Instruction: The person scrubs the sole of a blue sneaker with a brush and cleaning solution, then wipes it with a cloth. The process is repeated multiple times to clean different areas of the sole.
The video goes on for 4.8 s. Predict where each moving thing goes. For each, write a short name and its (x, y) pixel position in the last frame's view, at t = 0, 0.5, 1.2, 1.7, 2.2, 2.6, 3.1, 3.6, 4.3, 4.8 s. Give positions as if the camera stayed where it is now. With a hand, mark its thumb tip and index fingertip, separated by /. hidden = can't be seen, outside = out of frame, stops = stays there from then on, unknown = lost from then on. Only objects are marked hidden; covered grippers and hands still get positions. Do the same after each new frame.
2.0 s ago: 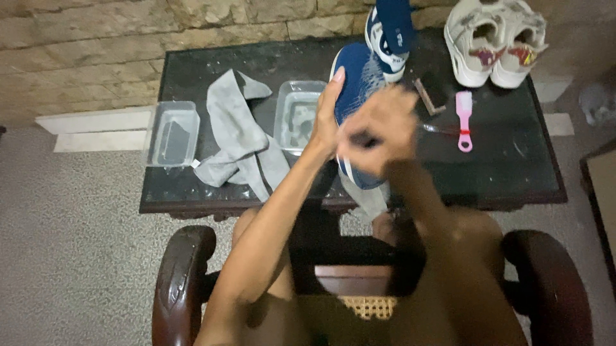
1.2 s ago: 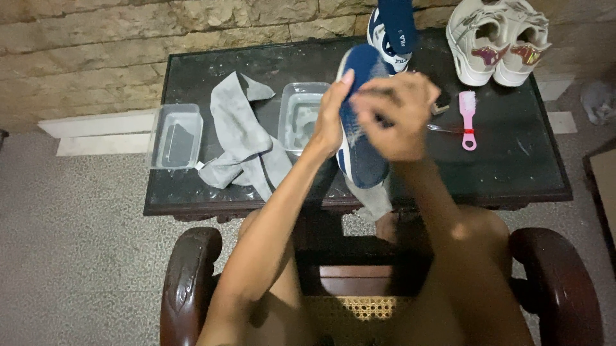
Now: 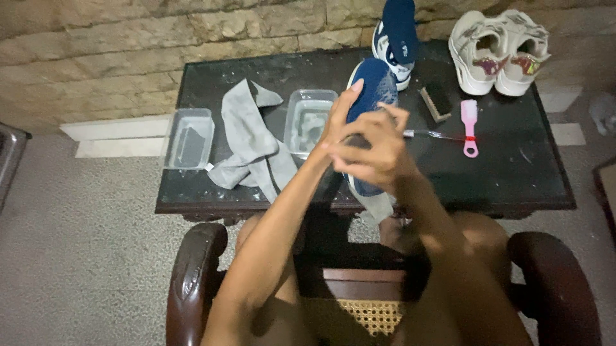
blue-soled sneaker: (371, 111) (353, 129) (367, 106) (364, 128) (367, 114) (364, 125) (363, 119) (365, 112) (364, 109) (365, 140)
black scrub brush with pale yellow bristles: (360, 142) (376, 117) (352, 139) (399, 104) (358, 148) (384, 125) (369, 136) (360, 139) (362, 141) (392, 117)
left hand: (363, 107)/(360, 81) (340, 96)/(347, 90) (358, 88)/(383, 99) (353, 90)/(371, 98) (353, 92)/(375, 118) (341, 97)/(353, 85) (344, 103)/(364, 95) (343, 98)/(365, 97) (347, 93)/(388, 105) (341, 92)/(374, 90)
right hand: (331, 153)/(329, 151) (346, 112)/(344, 111) (321, 150)/(319, 148) (368, 98)/(368, 89) (328, 165)/(332, 161) (365, 129)/(370, 110) (345, 118)/(347, 120) (334, 136)/(334, 140) (331, 150)/(335, 154) (366, 110)/(361, 109)

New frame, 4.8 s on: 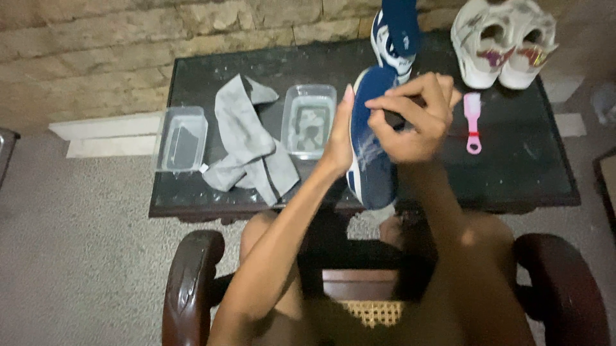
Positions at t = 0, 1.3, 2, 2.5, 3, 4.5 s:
blue-soled sneaker: (369, 137) (376, 109) (378, 155) (379, 152) (376, 162) (371, 169)
black scrub brush with pale yellow bristles: (400, 115) (362, 146) (397, 129) (414, 113) (403, 119) (382, 138)
left hand: (344, 87)/(378, 85) (357, 87)/(377, 106) (366, 104)/(388, 119) (371, 107)/(393, 100) (380, 124)/(388, 98) (367, 123)/(381, 109)
right hand: (372, 108)/(366, 107) (336, 142)/(338, 145) (388, 99)/(383, 97) (374, 113)/(370, 107) (373, 117)/(371, 120) (357, 124)/(354, 125)

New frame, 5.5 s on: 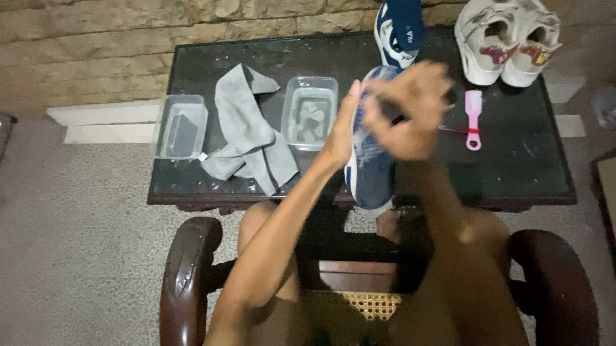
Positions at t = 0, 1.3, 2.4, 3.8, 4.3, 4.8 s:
blue-soled sneaker: (371, 146) (373, 156) (331, 118) (359, 179) (367, 166) (360, 150)
black scrub brush with pale yellow bristles: (395, 110) (410, 100) (418, 141) (442, 135) stops
small dark gray cloth: (382, 208) (382, 208) (382, 208) (383, 117) (389, 123) (383, 106)
left hand: (362, 91)/(372, 77) (366, 104)/(388, 111) (288, 74)/(320, 67) (366, 113)/(379, 103) (364, 108)/(382, 123) (353, 89)/(372, 95)
right hand: (368, 100)/(370, 94) (377, 93)/(379, 73) (460, 120)/(464, 114) (348, 134)/(374, 85) (406, 94)/(399, 80) (383, 111)/(409, 77)

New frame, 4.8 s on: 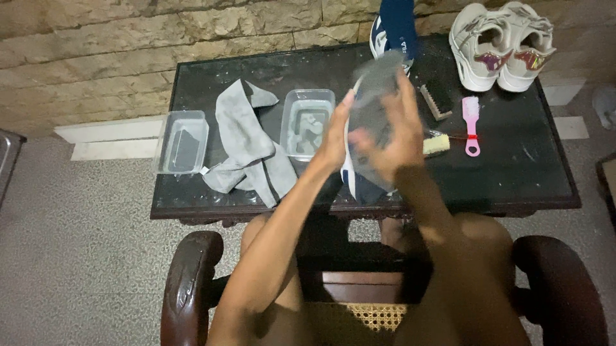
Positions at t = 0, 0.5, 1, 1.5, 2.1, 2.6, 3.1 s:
blue-soled sneaker: (358, 159) (371, 146) (361, 146) (350, 157) (339, 112) (340, 127) (331, 126)
black scrub brush with pale yellow bristles: (434, 145) (434, 145) (434, 145) (434, 145) (434, 145) (434, 145) (422, 150)
small dark gray cloth: (377, 115) (403, 130) (395, 127) (366, 124) (355, 148) (391, 139) (389, 175)
left hand: (348, 99)/(368, 104) (351, 106)/(382, 107) (344, 107)/(377, 101) (350, 110)/(368, 107) (316, 89)/(349, 83) (296, 88)/(337, 77) (287, 87)/(321, 72)
right hand: (379, 120)/(403, 86) (422, 94)/(421, 91) (409, 86)/(412, 94) (364, 112)/(366, 88) (355, 135)/(350, 115) (401, 108)/(400, 90) (423, 160)/(415, 127)

